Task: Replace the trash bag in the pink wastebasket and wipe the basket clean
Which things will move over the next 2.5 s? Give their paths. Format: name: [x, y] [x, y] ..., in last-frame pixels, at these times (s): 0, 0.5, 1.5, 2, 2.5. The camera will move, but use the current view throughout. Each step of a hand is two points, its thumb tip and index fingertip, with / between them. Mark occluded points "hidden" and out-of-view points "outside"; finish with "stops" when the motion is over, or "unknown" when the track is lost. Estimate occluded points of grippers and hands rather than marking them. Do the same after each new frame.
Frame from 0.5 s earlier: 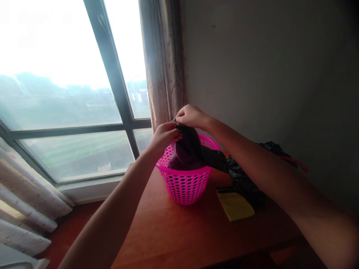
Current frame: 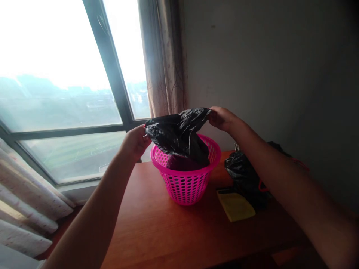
empty black trash bag: [179, 137] [184, 149] [184, 146] [185, 159] [185, 157]
right hand: [207, 111]/[207, 110] [226, 140]/[226, 140] [231, 162]/[228, 165] [233, 169]/[222, 169] [190, 125]/[186, 125]

